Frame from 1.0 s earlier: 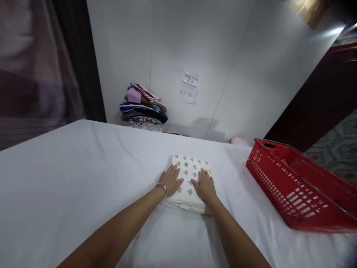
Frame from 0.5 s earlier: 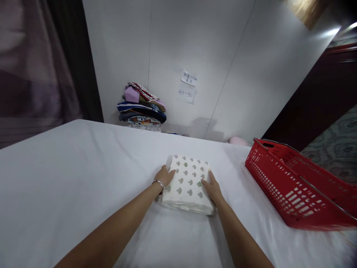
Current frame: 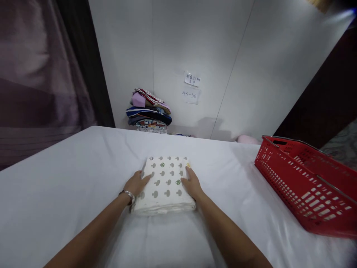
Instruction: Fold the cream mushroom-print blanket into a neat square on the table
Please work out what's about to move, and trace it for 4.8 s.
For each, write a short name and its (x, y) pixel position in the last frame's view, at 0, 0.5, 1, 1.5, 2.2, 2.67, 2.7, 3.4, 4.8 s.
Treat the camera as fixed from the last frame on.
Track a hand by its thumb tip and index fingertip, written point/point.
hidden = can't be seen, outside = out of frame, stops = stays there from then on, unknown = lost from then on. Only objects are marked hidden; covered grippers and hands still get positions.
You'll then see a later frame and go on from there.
left hand: (149, 173)/(140, 169) (163, 166)/(157, 158) (162, 181)/(160, 170) (145, 195)/(141, 183) (154, 214)/(157, 207) (159, 213)/(163, 207) (161, 213)/(164, 207) (165, 209)/(165, 209) (155, 214)/(155, 220)
right hand: (183, 179)/(187, 167) (176, 166)/(184, 158) (177, 186)/(181, 173) (188, 200)/(192, 186) (192, 210)/(186, 201) (189, 210)/(183, 202) (188, 209)/(182, 202) (186, 207)/(181, 205) (162, 203)/(163, 188)

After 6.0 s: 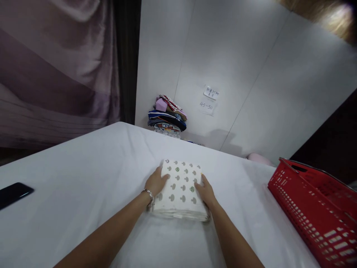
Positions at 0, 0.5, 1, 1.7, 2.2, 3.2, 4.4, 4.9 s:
cream mushroom-print blanket: (181, 188) (189, 189) (187, 190) (190, 189) (189, 183) (188, 182) (188, 181) (191, 200)
left hand: (167, 174)/(163, 169) (174, 175)/(169, 167) (179, 172)/(178, 165) (173, 168)/(169, 164) (164, 169)/(165, 163) (161, 169)/(166, 166) (168, 170)/(163, 164) (187, 197)/(188, 184)
right hand: (196, 183)/(201, 174) (202, 176)/(205, 166) (188, 182)/(190, 173) (205, 183)/(211, 174) (192, 180)/(192, 171) (181, 192)/(182, 180) (207, 179)/(209, 175) (216, 219)/(214, 210)

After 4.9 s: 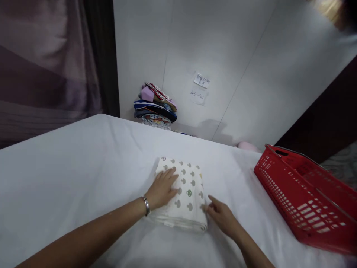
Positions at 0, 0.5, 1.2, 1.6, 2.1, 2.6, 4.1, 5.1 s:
left hand: (175, 189)/(177, 176) (179, 199)/(182, 186) (180, 201)/(183, 194) (195, 235)/(201, 204) (192, 233)/(201, 206) (201, 222)/(204, 196) (201, 221)/(203, 199) (178, 176)/(177, 165)
right hand: (204, 207)/(203, 199) (184, 170)/(189, 162) (202, 175)/(202, 169) (199, 172)/(197, 163) (200, 168)/(195, 164) (197, 171)/(194, 164) (200, 168)/(197, 163) (177, 191)/(180, 178)

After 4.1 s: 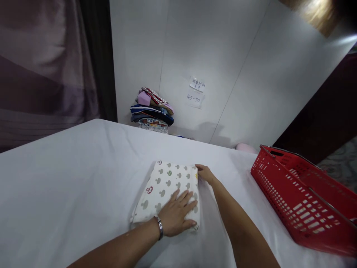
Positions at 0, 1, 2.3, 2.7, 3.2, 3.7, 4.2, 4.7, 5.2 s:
cream mushroom-print blanket: (170, 193) (171, 193) (183, 195) (187, 200) (186, 201) (186, 201) (188, 200) (186, 199) (179, 195)
left hand: (195, 225)/(198, 202) (173, 179)/(172, 168) (164, 192)/(161, 189) (172, 206)/(171, 201) (169, 210)/(171, 208) (169, 214)/(169, 214) unknown
right hand: (196, 171)/(193, 166) (172, 195)/(176, 181) (206, 190)/(210, 176) (187, 200)/(186, 188) (168, 228)/(171, 204) (178, 238)/(167, 211) (179, 239)/(164, 213) (174, 239)/(160, 220) (165, 241)/(156, 226)

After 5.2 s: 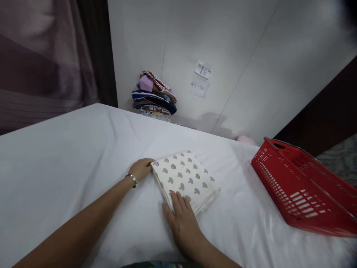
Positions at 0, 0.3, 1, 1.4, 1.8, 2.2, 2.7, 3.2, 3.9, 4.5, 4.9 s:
cream mushroom-print blanket: (184, 180) (187, 180) (183, 183) (180, 184) (181, 186) (181, 187) (182, 188) (183, 186) (186, 184) (180, 174) (181, 174)
left hand: (152, 166)/(156, 163) (166, 173)/(172, 164) (181, 185)/(182, 174) (180, 187)/(182, 175) (180, 187)/(182, 175) (180, 188)/(182, 175) (177, 170)/(175, 160) (174, 169)/(170, 158) (165, 164)/(158, 163) (157, 155)/(154, 156) (156, 194)/(155, 195)
right hand: (172, 218)/(164, 206) (170, 220)/(164, 205) (188, 175)/(189, 162) (186, 167)/(189, 158) (177, 160)/(180, 151) (179, 158)/(180, 151) (178, 160)/(179, 152) (177, 164)/(178, 154) (201, 169)/(202, 164) (198, 169)/(199, 166) (179, 191)/(175, 182)

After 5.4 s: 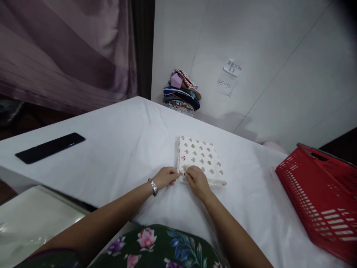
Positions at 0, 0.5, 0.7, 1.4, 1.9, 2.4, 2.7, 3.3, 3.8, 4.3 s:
left hand: (181, 175)/(176, 178) (179, 175)/(178, 179) (176, 171)/(175, 175) (182, 167)/(178, 170) (178, 167)/(177, 171) (179, 166)/(176, 168) (178, 153)/(177, 156) (180, 153)/(178, 151) stops
right hand: (186, 174)/(183, 175) (181, 180)/(179, 174) (185, 174)/(183, 175) (188, 173)/(186, 174) (181, 179)/(178, 175) (183, 181)/(177, 174) (200, 158)/(198, 153) (201, 150)/(203, 144) (179, 144)/(180, 138) (183, 155)/(185, 147)

